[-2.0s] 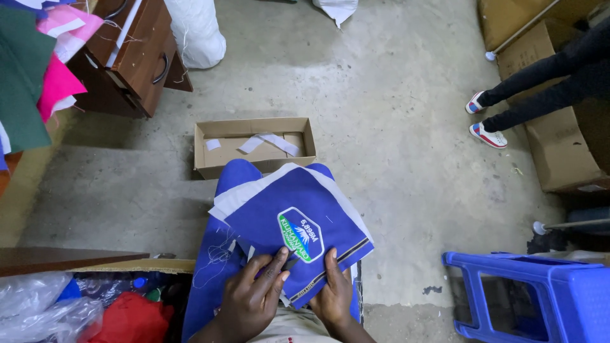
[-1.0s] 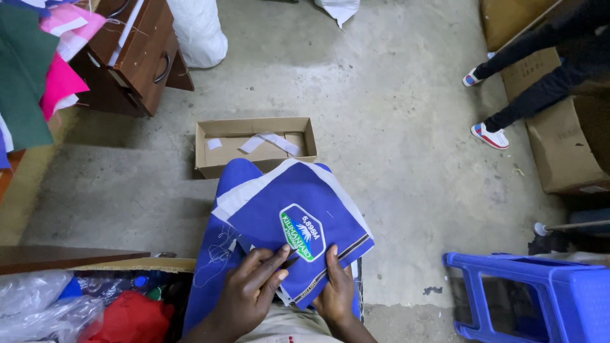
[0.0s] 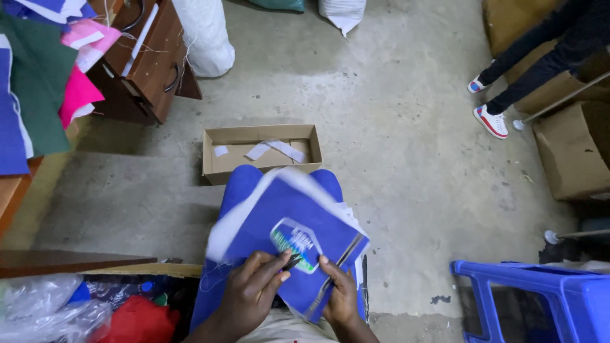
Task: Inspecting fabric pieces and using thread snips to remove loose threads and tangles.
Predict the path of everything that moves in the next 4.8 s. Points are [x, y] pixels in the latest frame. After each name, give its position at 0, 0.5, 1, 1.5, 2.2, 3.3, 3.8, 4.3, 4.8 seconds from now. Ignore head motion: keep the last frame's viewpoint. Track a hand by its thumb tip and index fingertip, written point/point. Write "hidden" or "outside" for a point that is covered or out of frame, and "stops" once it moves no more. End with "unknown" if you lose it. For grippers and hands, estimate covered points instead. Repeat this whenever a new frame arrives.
blue embroidered fabric piece with dark stripe: [294, 242] [292, 257] [296, 256] [300, 254] outside hidden hidden hidden hidden
blue embroidered fabric piece with stripe and white border: hidden hidden hidden hidden [304, 250] [282, 236] [283, 246] [306, 229] [302, 230]
purple thread snips: [289, 263] [286, 263] [284, 263] [264, 255] outside [249, 248] [224, 237] [286, 264] [290, 268]
left hand: [285, 277]/[288, 253] [233, 237]/[221, 205] [281, 280]/[284, 242] [268, 265]/[271, 237] outside [264, 240]/[273, 239] [239, 229]/[233, 233] [289, 276]/[289, 243] [291, 282]/[290, 251]
right hand: [328, 271]/[316, 262] [327, 269]/[318, 265] [330, 269]/[319, 250] [330, 261]/[326, 249] [331, 239]/[349, 218] [312, 266]/[312, 243] [313, 278]/[311, 246] [328, 259]/[328, 236] [322, 260]/[318, 239]

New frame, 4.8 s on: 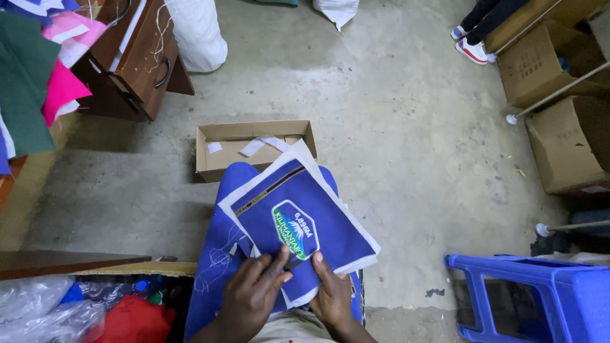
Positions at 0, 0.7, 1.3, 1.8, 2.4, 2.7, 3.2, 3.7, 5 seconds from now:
left hand: [287, 279]/[286, 249] [280, 271]/[278, 247] [278, 269]/[280, 246] stops
right hand: [319, 258]/[314, 236] [322, 260]/[306, 246] [327, 259]/[316, 240] [325, 263]/[317, 240] [330, 263]/[318, 241] [333, 262]/[323, 239] stops

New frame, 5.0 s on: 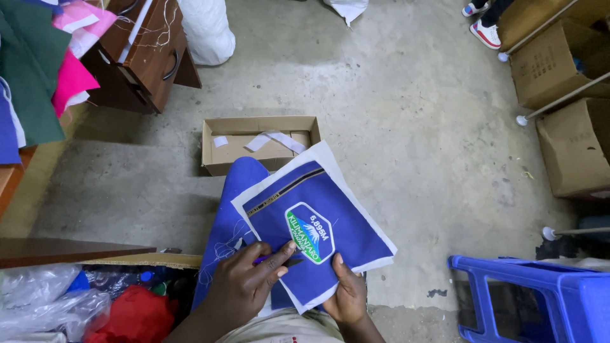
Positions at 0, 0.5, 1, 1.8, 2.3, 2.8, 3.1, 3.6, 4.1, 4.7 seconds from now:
blue embroidered fabric piece with stripe and white border: [311, 231] [311, 230] [309, 230] [309, 232] [308, 246] [310, 247] [311, 248] [312, 242] [313, 243] [309, 245]

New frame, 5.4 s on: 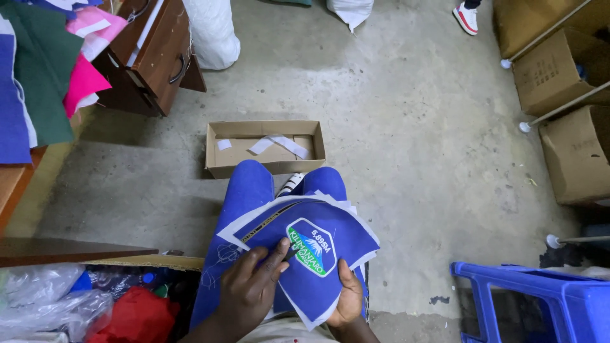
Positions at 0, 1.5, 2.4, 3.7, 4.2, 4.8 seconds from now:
blue embroidered fabric piece with stripe and white border: [309, 249] outside outside hidden hidden hidden
blue embroidered fabric piece with white edges: hidden hidden [287, 247] [304, 269] [306, 257] [305, 254]
purple thread snips: [285, 257] outside [287, 241] [285, 265] [289, 266] [291, 266]
left hand: [283, 268]/[286, 242] outside [300, 242]/[317, 233] [270, 275]/[291, 252] [284, 279]/[288, 249] [288, 280]/[290, 249]
right hand: [344, 266]/[322, 250] [346, 236]/[371, 221] [295, 273]/[288, 251] [340, 257]/[321, 240] [345, 260]/[320, 244] [344, 263]/[314, 252]

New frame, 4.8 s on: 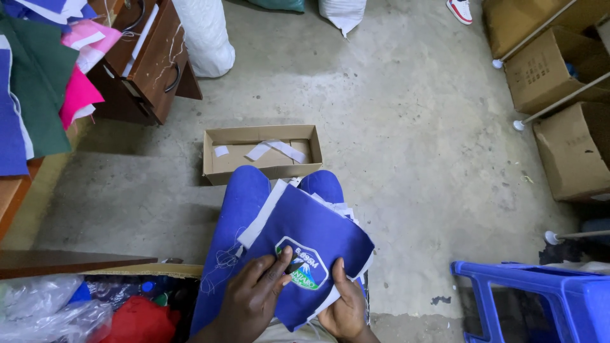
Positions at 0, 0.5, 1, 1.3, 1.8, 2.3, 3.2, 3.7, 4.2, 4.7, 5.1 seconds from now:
left hand: [287, 281]/[289, 250] [288, 276]/[290, 248] [286, 273]/[290, 247] [280, 270]/[278, 241] [293, 272]/[289, 243] [293, 270]/[290, 242] [293, 280]/[289, 250] [288, 275]/[289, 250] [290, 280]/[292, 249] [295, 282]/[298, 250] [295, 284]/[297, 250]
right hand: [343, 263]/[313, 253] [341, 266]/[310, 248] [340, 264]/[305, 248] [342, 264]/[311, 249] [327, 284]/[318, 263] [333, 275]/[316, 266] [334, 264]/[304, 252] [336, 261]/[303, 245] [338, 263]/[305, 252] [336, 264]/[307, 258] [337, 262]/[304, 252]

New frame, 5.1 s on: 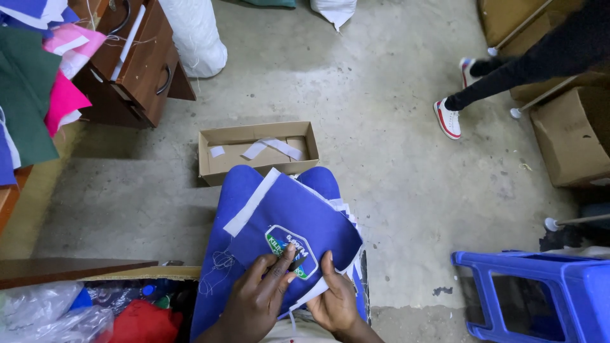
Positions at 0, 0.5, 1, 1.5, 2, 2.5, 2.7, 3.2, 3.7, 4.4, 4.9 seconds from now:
purple thread snips: [295, 264] [296, 265] [293, 265] [294, 266] [291, 265] [287, 264] [288, 261] [289, 261] [272, 250] [288, 266] [298, 258]
left hand: [290, 280]/[292, 247] [295, 280]/[293, 248] [289, 280]/[289, 249] [288, 280]/[288, 248] [289, 281]/[290, 250] [286, 277]/[285, 248] [287, 277]/[285, 250] [288, 274]/[288, 246] [273, 267]/[294, 243] [281, 277]/[289, 251] [296, 274]/[289, 250]
right hand: [332, 256]/[300, 248] [331, 256]/[299, 243] [335, 255]/[302, 245] [335, 258]/[300, 252] [331, 258]/[298, 246] [332, 255]/[300, 244] [329, 258]/[296, 250] [329, 257]/[298, 250] [332, 254]/[312, 242] [344, 247]/[316, 244] [323, 244]/[313, 234]

